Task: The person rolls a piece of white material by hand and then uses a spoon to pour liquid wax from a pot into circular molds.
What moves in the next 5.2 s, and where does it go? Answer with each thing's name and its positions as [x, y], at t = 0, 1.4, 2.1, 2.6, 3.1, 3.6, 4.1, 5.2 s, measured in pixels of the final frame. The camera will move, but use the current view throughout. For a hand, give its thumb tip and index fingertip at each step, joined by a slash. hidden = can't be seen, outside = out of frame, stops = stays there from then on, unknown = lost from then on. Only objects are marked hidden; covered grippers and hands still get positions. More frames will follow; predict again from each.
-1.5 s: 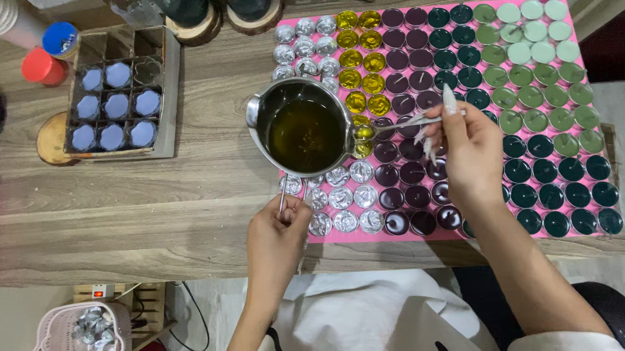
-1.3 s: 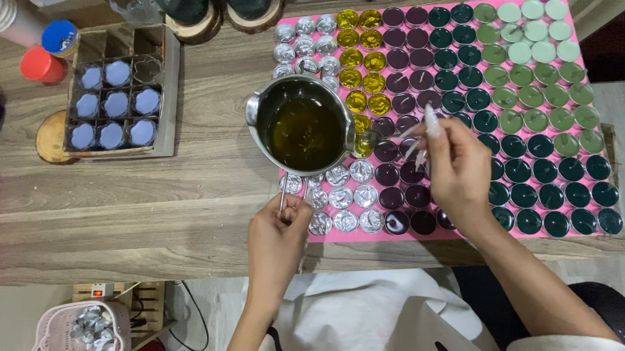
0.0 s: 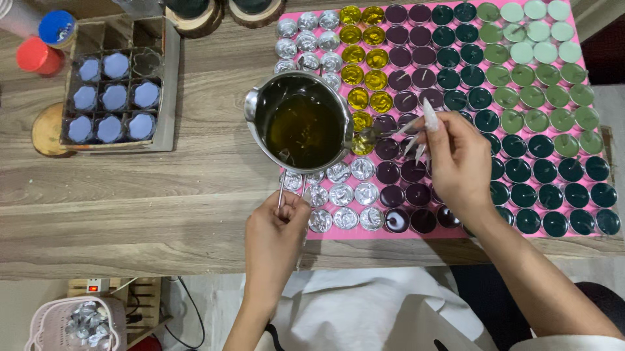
small metal spoon: [392, 133] [398, 116] [381, 119] [395, 132] [366, 124] [410, 134] [388, 125] [392, 130]
right hand: [435, 120]/[421, 124] [447, 103]/[432, 109] [428, 97]/[409, 106] [430, 127]/[419, 130] [397, 104]/[382, 113] [445, 112]/[426, 124] [436, 117]/[419, 121] [441, 121]/[424, 124]

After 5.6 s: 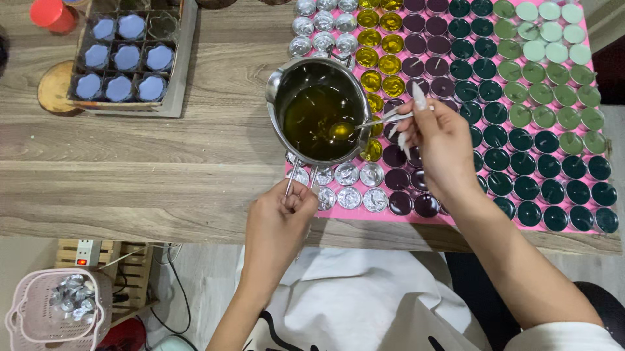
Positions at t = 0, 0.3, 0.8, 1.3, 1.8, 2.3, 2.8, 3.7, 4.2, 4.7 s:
steel wax melting pot: [319, 111] [316, 112] [315, 111] [318, 111] [313, 109] [321, 110] [311, 110] [312, 112] [326, 126] [328, 132]
small metal spoon: [377, 122] [406, 127] [405, 116] [384, 121] [408, 136] [377, 115] [414, 131] [410, 161] [401, 133] [395, 143]
left hand: [311, 197]/[309, 206] [310, 196]/[308, 204] [310, 195]/[308, 204] [311, 196]/[308, 207] [306, 193]/[305, 200] [312, 195]/[310, 205] [305, 194]/[303, 203] [306, 197]/[304, 208] [310, 213]/[306, 221] [312, 217]/[309, 225]
right hand: [422, 102]/[403, 111] [459, 106]/[438, 117] [454, 110]/[436, 113] [433, 100]/[414, 109] [446, 125]/[431, 130] [413, 96]/[396, 104] [466, 111]/[445, 122] [457, 157]/[440, 161] [456, 131]/[439, 132] [446, 123]/[425, 132]

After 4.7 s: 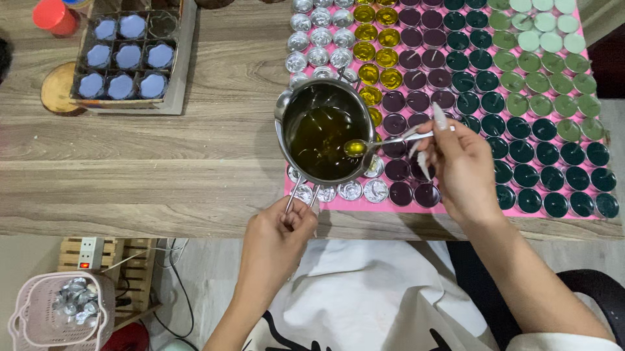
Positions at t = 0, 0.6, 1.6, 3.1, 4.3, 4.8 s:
small metal spoon: [393, 141] [418, 148] [413, 148] [412, 149] [401, 141] [416, 148]
right hand: [443, 121]/[422, 130] [467, 150]/[449, 151] [465, 133]/[444, 141] [465, 132]/[444, 141] [456, 124]/[435, 132] [466, 137]/[449, 141]

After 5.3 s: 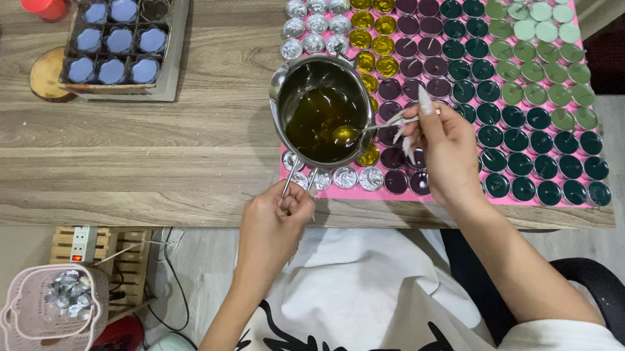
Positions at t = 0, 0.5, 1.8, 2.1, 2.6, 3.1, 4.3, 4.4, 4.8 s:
steel wax melting pot: [322, 111] [315, 111] [331, 128] [328, 125] stops
small metal spoon: [381, 126] [413, 142] [395, 145] [412, 155] [389, 137] [412, 144] [415, 142] [419, 150] [398, 125]
left hand: [309, 200]/[305, 210] [305, 198]/[303, 206] [309, 214]/[303, 223] stops
right hand: [427, 105]/[406, 114] [464, 125]/[444, 134] [446, 124]/[428, 132] [465, 134]/[445, 144] [435, 131]/[417, 131] [469, 125]/[447, 135] [468, 124]/[446, 132] [469, 131]/[449, 139] [452, 120]/[434, 122]

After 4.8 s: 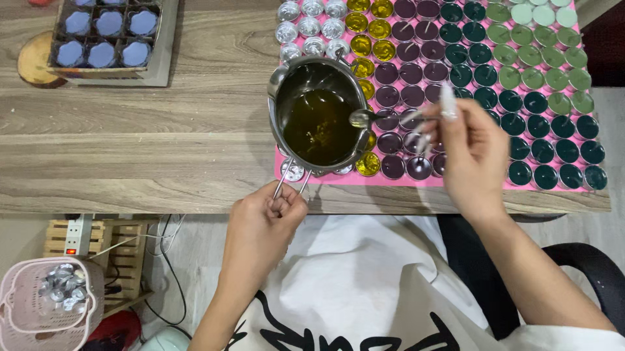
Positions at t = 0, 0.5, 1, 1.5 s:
small metal spoon: [393, 117] [397, 130] [415, 136] [378, 126]
right hand: [448, 111]/[430, 113] [450, 109]/[429, 118] [468, 130]/[451, 133] [425, 105]/[407, 114]

